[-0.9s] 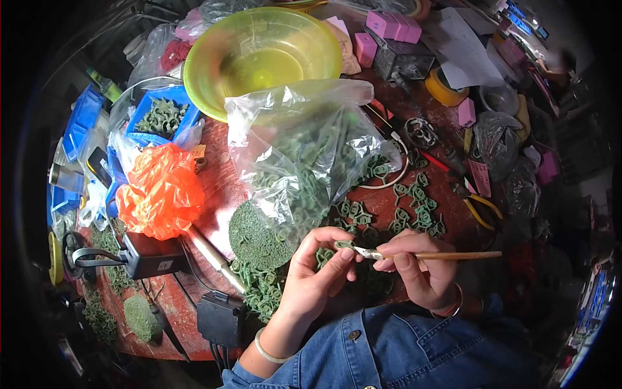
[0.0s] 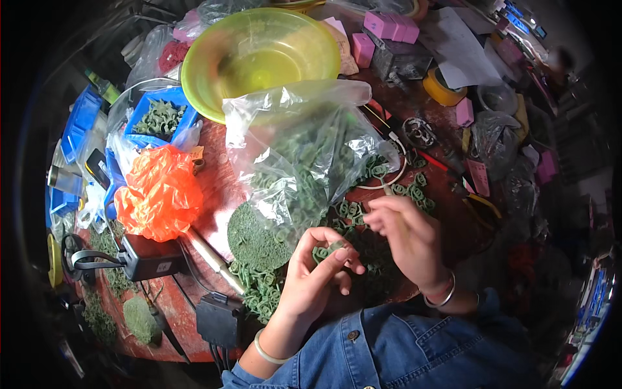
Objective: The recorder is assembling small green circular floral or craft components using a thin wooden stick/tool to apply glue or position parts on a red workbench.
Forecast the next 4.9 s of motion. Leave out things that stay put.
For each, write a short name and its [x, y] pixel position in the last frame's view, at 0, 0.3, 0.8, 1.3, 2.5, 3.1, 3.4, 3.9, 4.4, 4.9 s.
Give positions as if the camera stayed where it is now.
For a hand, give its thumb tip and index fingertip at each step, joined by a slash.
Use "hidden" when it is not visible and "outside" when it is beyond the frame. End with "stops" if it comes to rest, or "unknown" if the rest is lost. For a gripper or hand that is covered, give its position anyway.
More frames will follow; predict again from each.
wooden-handled craft knife: [387, 231] [377, 225] [376, 258] [419, 253] [402, 221] [353, 197] [374, 221] [379, 249] [404, 232] [433, 246]
small green ring piece: hidden hidden hidden hidden hidden hidden hidden [349, 252] [365, 253] [350, 249]
small bunch of green ring pieces: [321, 255] [318, 257] [321, 257] [320, 257] [320, 259] [320, 258] [320, 258] [320, 257] [330, 264] [327, 264]
left hand: [344, 247]/[341, 241] [338, 249]/[332, 252] [345, 249]/[338, 242] [341, 253]/[344, 237] [346, 253]/[343, 232] [329, 243]/[332, 247] [328, 242]/[332, 247] [342, 249]/[338, 244] [360, 267]/[349, 261] [355, 262]/[352, 237]
right hand: [378, 218]/[378, 203] [373, 220]/[373, 212] [362, 262]/[366, 258] [394, 252]/[385, 239] [381, 204]/[375, 199] [343, 193]/[336, 159] [367, 220]/[366, 215] [360, 259]/[366, 242] [371, 257]/[383, 240] [395, 253]/[388, 242]

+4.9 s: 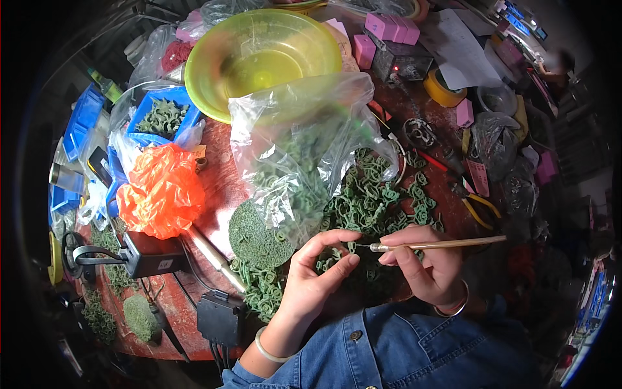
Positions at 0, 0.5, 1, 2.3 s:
wooden-handled craft knife: [432, 244] [427, 243] [427, 225] [419, 275]
right hand: [395, 251]/[389, 240] [390, 252]/[383, 245] [407, 230]/[392, 231] [375, 266]/[380, 250]

